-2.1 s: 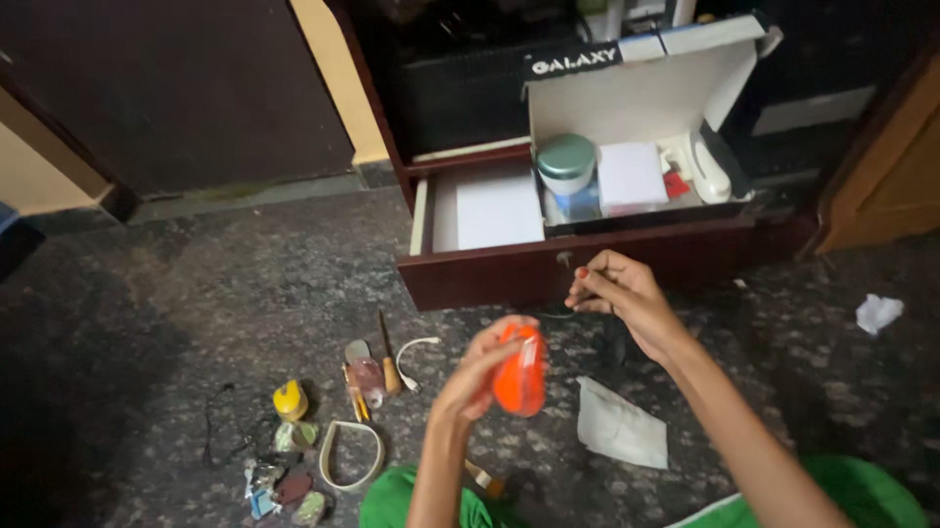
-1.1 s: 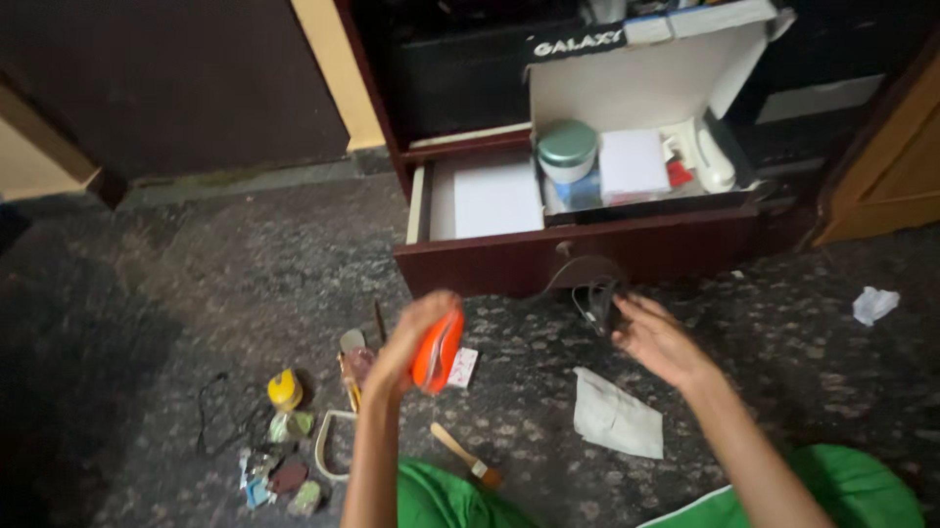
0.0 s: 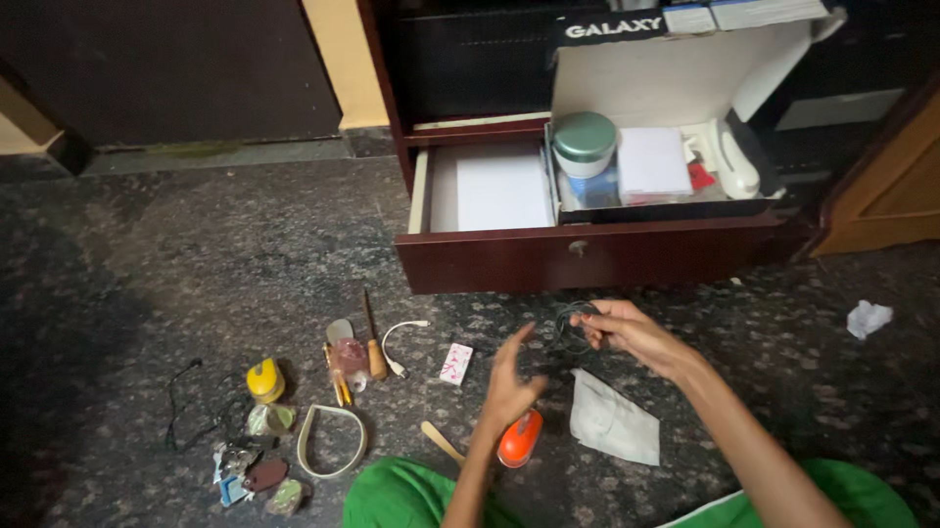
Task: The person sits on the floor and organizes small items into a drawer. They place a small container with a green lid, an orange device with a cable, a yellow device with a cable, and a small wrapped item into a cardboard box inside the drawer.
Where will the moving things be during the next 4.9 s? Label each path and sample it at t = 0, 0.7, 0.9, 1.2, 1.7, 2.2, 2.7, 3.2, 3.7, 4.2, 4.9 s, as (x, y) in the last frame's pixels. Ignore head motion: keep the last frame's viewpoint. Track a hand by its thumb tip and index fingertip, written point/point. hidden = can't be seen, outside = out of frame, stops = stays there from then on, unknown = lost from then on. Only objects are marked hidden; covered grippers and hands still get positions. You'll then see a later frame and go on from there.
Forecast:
orange wired computer mouse: (520, 437) (520, 437) (520, 437) (530, 438) (537, 434) (595, 352) (575, 392) (617, 322) (580, 306) (595, 294) (606, 192)
left hand: (538, 381)/(526, 330) (543, 322)/(539, 311) (538, 307)/(541, 303) (520, 299)/(527, 302) (501, 285)/(512, 280) (546, 329)/(560, 339) (528, 304)/(523, 276) (562, 333)/(565, 328) (527, 281)/(541, 297) (552, 235)/(573, 243) (626, 129)/(629, 129)
right hand: (584, 316)/(572, 326) (562, 305)/(554, 302) (559, 319)/(552, 291) (562, 340)/(547, 353) (543, 369)/(540, 371) (572, 300)/(571, 311) (549, 356)/(546, 360) (579, 335)/(588, 330) (558, 308)/(561, 258) (593, 253)/(580, 249) (635, 159)/(631, 154)

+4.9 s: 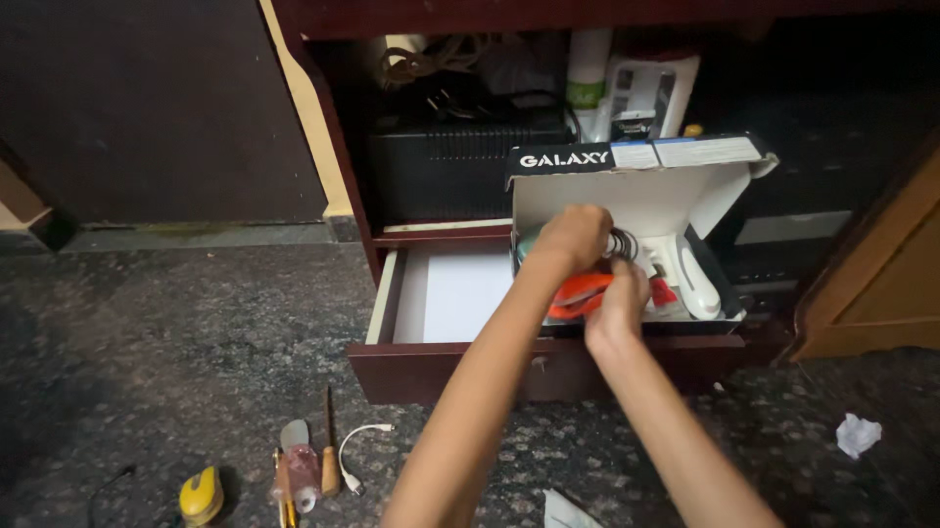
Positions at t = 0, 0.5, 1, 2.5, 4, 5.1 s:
orange wired computer mouse: (582, 295) (564, 310) (573, 308) (572, 290) stops
left hand: (601, 233)/(605, 232) (580, 261)/(597, 244) (585, 277)/(586, 248) (556, 265)/(574, 245) (537, 241)/(556, 228) (237, 439)/(245, 427)
right hand: (612, 260)/(608, 255) (578, 284)/(626, 232) (593, 297)/(613, 277) (632, 285)/(631, 274) (583, 261)/(585, 234) (555, 365)/(552, 360)

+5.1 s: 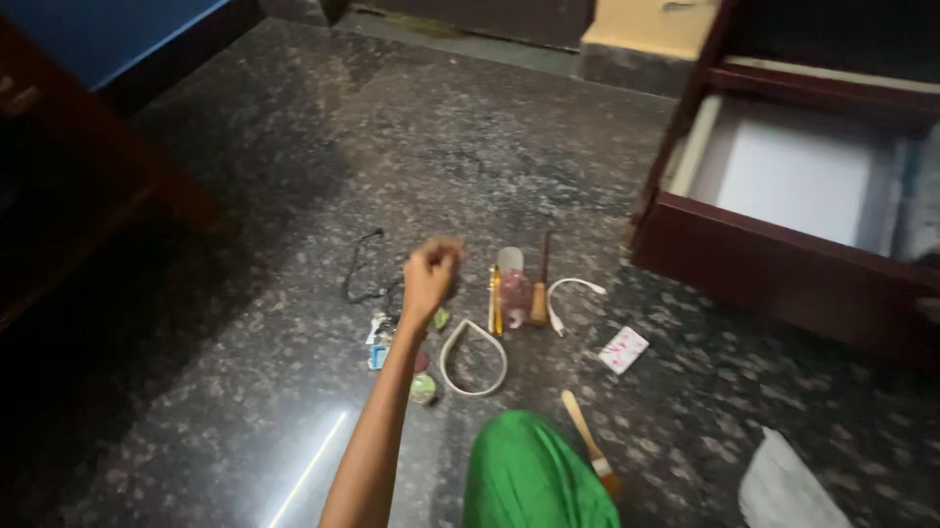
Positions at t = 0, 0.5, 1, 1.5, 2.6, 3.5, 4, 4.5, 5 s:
yellow wired computer mouse: hidden (434, 270) (414, 177) (590, 145) outside (680, 398) (647, 388) stops
left hand: (454, 257)/(461, 249) (450, 283)/(417, 263) (407, 184)/(425, 165) (566, 133)/(601, 107) outside (663, 416)/(688, 369) (730, 420)/(726, 362) (709, 360)/(725, 356) (735, 405)/(747, 423)
right hand: (884, 331)/(880, 323) (707, 323)/(694, 319) (707, 352)/(696, 340) (729, 398)/(739, 365) outside (853, 411)/(836, 391) (819, 395)/(802, 384) (778, 426)/(755, 411) (777, 394)/(773, 385)

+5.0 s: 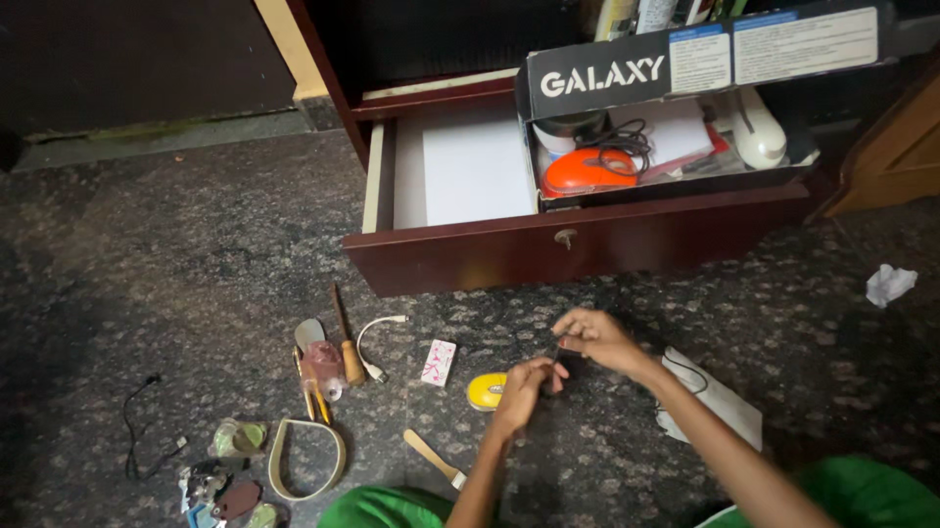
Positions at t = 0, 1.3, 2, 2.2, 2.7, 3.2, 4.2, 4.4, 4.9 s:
left hand: (543, 369)/(559, 378) (513, 345)/(523, 353) (526, 352)/(534, 365) (518, 344)/(527, 360) (510, 343)/(519, 345) (515, 341)/(525, 353) (520, 349)/(532, 360) (512, 347)/(522, 344) (538, 368)/(539, 374)
right hand: (562, 346)/(556, 340) (535, 338)/(536, 343) (533, 335)/(547, 340) (526, 329)/(535, 343) (533, 370)/(535, 374) (538, 334)/(537, 342) (541, 361)/(552, 374) (533, 388)/(539, 379) (596, 326)/(589, 325)

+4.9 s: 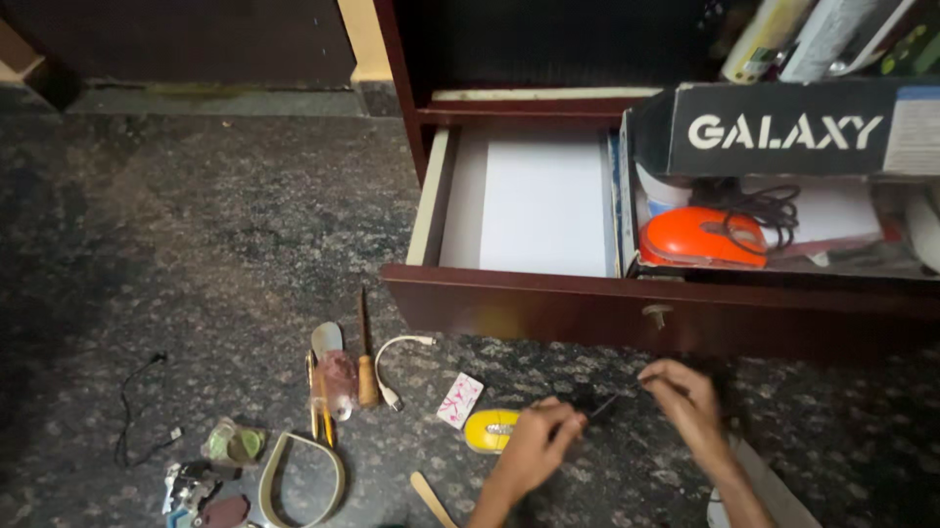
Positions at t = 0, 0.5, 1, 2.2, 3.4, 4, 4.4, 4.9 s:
left hand: (572, 421)/(571, 427) (541, 398)/(544, 397) (536, 385)/(544, 383) (565, 410)/(566, 422) (518, 377)/(535, 392) (517, 374)/(532, 390) (530, 377)/(539, 391) (517, 371)/(529, 382)
right hand: (642, 381)/(634, 377) (550, 451)/(544, 444) (559, 412)/(557, 411) (586, 386)/(590, 392) (557, 432)/(553, 406) (542, 412)/(551, 368) (541, 414)/(542, 392) (541, 434)/(527, 419)

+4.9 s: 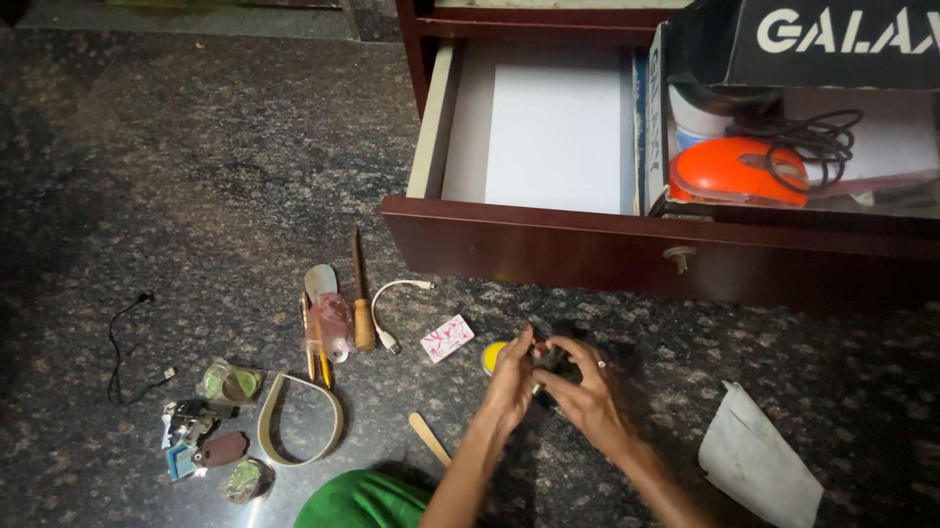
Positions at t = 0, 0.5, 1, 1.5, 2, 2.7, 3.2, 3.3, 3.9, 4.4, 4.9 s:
yellow wired computer mouse: (495, 358) (495, 358) (495, 358) (495, 358) (495, 358) (495, 358) (495, 358) (495, 358) (495, 358) (521, 347) (514, 352)
left hand: (525, 326)/(537, 338) (537, 333)/(527, 349) (541, 338)/(541, 349) (535, 337)/(543, 341) (555, 346)/(550, 339) (545, 345)/(538, 337) (547, 345)/(548, 319) (550, 348)/(553, 322) (554, 341)/(554, 325) (497, 337)/(496, 320) (491, 340)/(492, 338)
right hand: (549, 388)/(535, 373) (554, 368)/(546, 354) (559, 365)/(561, 352) (551, 361)/(558, 332) (572, 349)/(577, 330) (569, 363)/(563, 337) (553, 361)/(552, 340) (557, 359)/(573, 331) (567, 354)/(567, 324) (560, 341)/(559, 325) (525, 346)/(520, 327)

